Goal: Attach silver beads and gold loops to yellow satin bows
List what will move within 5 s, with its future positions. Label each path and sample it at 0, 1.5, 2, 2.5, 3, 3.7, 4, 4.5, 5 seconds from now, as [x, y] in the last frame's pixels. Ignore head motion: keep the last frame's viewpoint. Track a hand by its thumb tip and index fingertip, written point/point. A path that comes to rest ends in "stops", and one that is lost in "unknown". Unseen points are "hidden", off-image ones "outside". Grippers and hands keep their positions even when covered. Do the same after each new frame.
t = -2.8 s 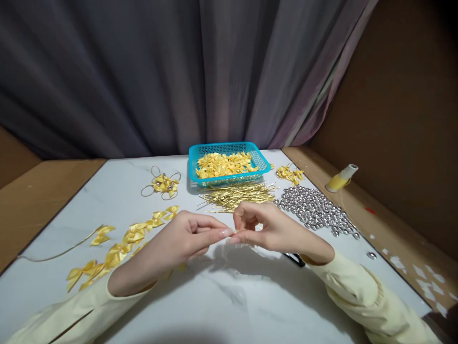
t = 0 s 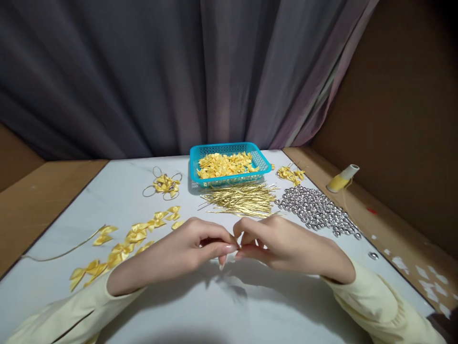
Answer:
left hand: [232, 248]/[230, 268] [226, 232]/[230, 242] [222, 232]/[229, 237] [221, 229]/[226, 235] [218, 229]/[225, 232] [220, 232]/[225, 224] [230, 241]/[236, 239] [221, 235]/[230, 247] [221, 234]/[228, 245]
right hand: [241, 252]/[239, 247] [243, 239]/[244, 239] [244, 240]/[242, 239] [247, 237]/[243, 240] [251, 238]/[243, 238] [250, 235]/[242, 235] [246, 238]/[238, 239] [248, 238]/[239, 239] [249, 236]/[241, 237]

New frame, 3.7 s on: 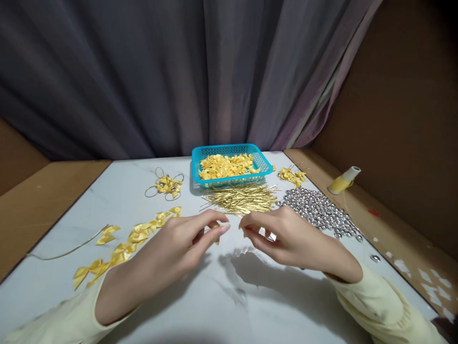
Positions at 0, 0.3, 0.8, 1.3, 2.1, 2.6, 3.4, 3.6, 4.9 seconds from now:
black thread snips: hidden hidden hidden hidden hidden hidden [281, 246] [276, 244] [264, 270]
left hand: [222, 232]/[227, 224] [232, 240]/[238, 239] [223, 235]/[233, 247] [223, 234]/[230, 245] [223, 239]/[228, 248] [216, 243]/[224, 255] [237, 243]/[234, 259] [242, 240]/[241, 254] [249, 251]/[249, 267]
right hand: [252, 235]/[244, 235] [249, 238]/[240, 239] [250, 238]/[241, 239] [251, 236]/[243, 237] [250, 242]/[243, 246] [254, 244]/[264, 255] [281, 254]/[291, 241] [284, 253]/[278, 241] [261, 262]/[251, 280]

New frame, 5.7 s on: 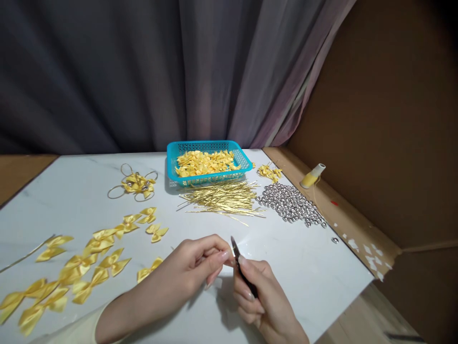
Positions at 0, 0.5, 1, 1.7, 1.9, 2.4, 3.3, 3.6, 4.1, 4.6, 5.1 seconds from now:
black thread snips: [243, 268] [270, 242] [274, 234] [281, 254] [281, 254] [281, 254] [281, 254] hidden hidden hidden hidden
yellow satin bow: [149, 270] [149, 270] [149, 270] [149, 270] [149, 270] [152, 285] [192, 208] [197, 208] [200, 206] [205, 210] [207, 208]
sewing needle with thread: hidden hidden hidden hidden hidden hidden [223, 212] [210, 209] [221, 211] [217, 218] [218, 217]
short gold cord: [239, 221] [239, 221] [239, 221] [237, 253] [237, 264] [243, 258] [257, 243] [244, 253] [240, 245] hidden hidden
left hand: [231, 255]/[228, 272] [227, 249]/[224, 266] [225, 195]/[224, 209] [232, 282]/[244, 285] outside/[242, 342] [157, 291]/[146, 297] [196, 210]/[187, 205] [198, 205]/[196, 213] [198, 207]/[206, 212] [201, 211]/[200, 222] [199, 207]/[204, 220]
right hand: [242, 257]/[234, 281] [267, 242]/[259, 242] [272, 232]/[276, 235] [245, 190]/[248, 194] [257, 203]/[252, 217] [278, 237]/[289, 247] [228, 209]/[229, 228] [226, 212]/[210, 210] [236, 214]/[232, 228] [235, 225]/[232, 236] [236, 225]/[232, 237]

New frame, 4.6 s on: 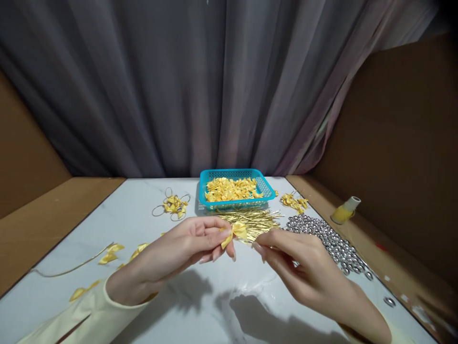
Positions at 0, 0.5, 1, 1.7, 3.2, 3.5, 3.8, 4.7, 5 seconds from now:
yellow satin bow: [235, 233] [238, 232] [239, 232] [240, 234] [240, 236] [240, 238] [243, 235] [252, 265] [253, 267]
short gold cord: hidden hidden hidden [267, 283] hidden hidden hidden [251, 297] [257, 302]
left hand: [236, 234]/[234, 243] [234, 230]/[237, 242] [233, 236]/[237, 244] [238, 235]/[234, 253] [237, 240]/[242, 257] [242, 244]/[241, 260] [239, 239]/[241, 251] [254, 262]/[237, 280] [254, 264]/[236, 281]
right hand: [265, 252]/[262, 262] [265, 252]/[261, 263] [270, 255]/[259, 262] [270, 256]/[258, 264] [257, 250]/[250, 261] [258, 255]/[250, 264] [255, 245]/[257, 247] [241, 241]/[252, 257] [241, 242]/[252, 257]

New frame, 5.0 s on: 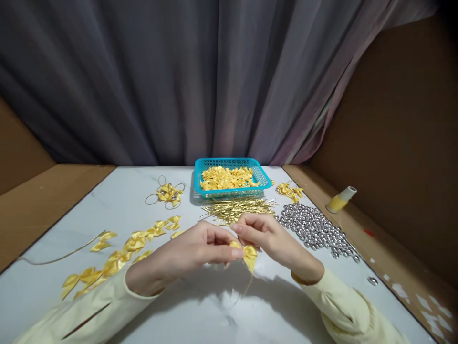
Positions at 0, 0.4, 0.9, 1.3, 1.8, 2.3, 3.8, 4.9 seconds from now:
yellow satin bow: [245, 253] [257, 298] outside [266, 327] [263, 302] [256, 295] [274, 283] [274, 284]
sewing needle with thread: [233, 226] [237, 216] [261, 189] [263, 191] [267, 185] [284, 171] hidden hidden
short gold cord: [248, 287] [248, 262] [260, 222] [262, 216] [263, 212] [270, 233] hidden hidden
left hand: [246, 250]/[227, 267] [260, 303]/[256, 313] outside [270, 333]/outside [269, 313]/[256, 315] [252, 285]/[257, 301] [270, 291]/[280, 290] [271, 293]/[280, 292]
right hand: [233, 229]/[245, 244] [236, 214]/[250, 230] [260, 186]/[269, 199] [261, 189]/[271, 199] [267, 183]/[267, 189] [285, 170]/[287, 179] [324, 237]/[317, 243] [327, 239]/[318, 244]

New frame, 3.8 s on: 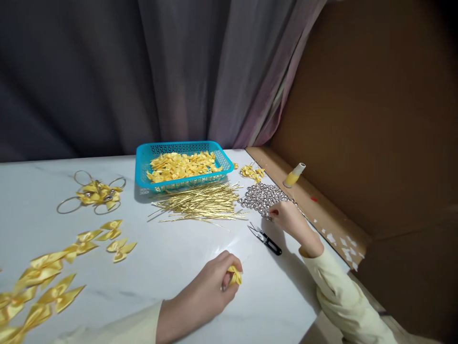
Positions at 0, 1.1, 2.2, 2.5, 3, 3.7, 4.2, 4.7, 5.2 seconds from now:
yellow satin bow: [235, 275] [235, 277] [229, 246] [207, 261] [169, 260] [167, 243] [170, 240] [168, 239] [177, 237]
sewing needle with thread: hidden hidden hidden hidden [263, 179] [247, 175] [231, 160] [278, 79] hidden
silver bead: hidden [269, 218] [248, 217] [247, 214] [265, 179] [250, 175] [228, 159] [172, 235] [179, 229]
left hand: [231, 285]/[241, 280] [232, 287]/[241, 283] [250, 244]/[235, 257] [230, 257]/[215, 272] [185, 281]/[185, 257] [171, 239]/[172, 258] [173, 232]/[167, 230] [169, 230]/[165, 235] [171, 239]/[172, 237]
right hand: [280, 217]/[275, 223] [282, 218]/[275, 224] [255, 220]/[250, 218] [251, 219]/[249, 218] [271, 179]/[271, 177] [252, 175]/[253, 173] [238, 163]/[234, 162] [284, 91]/[288, 80] unknown

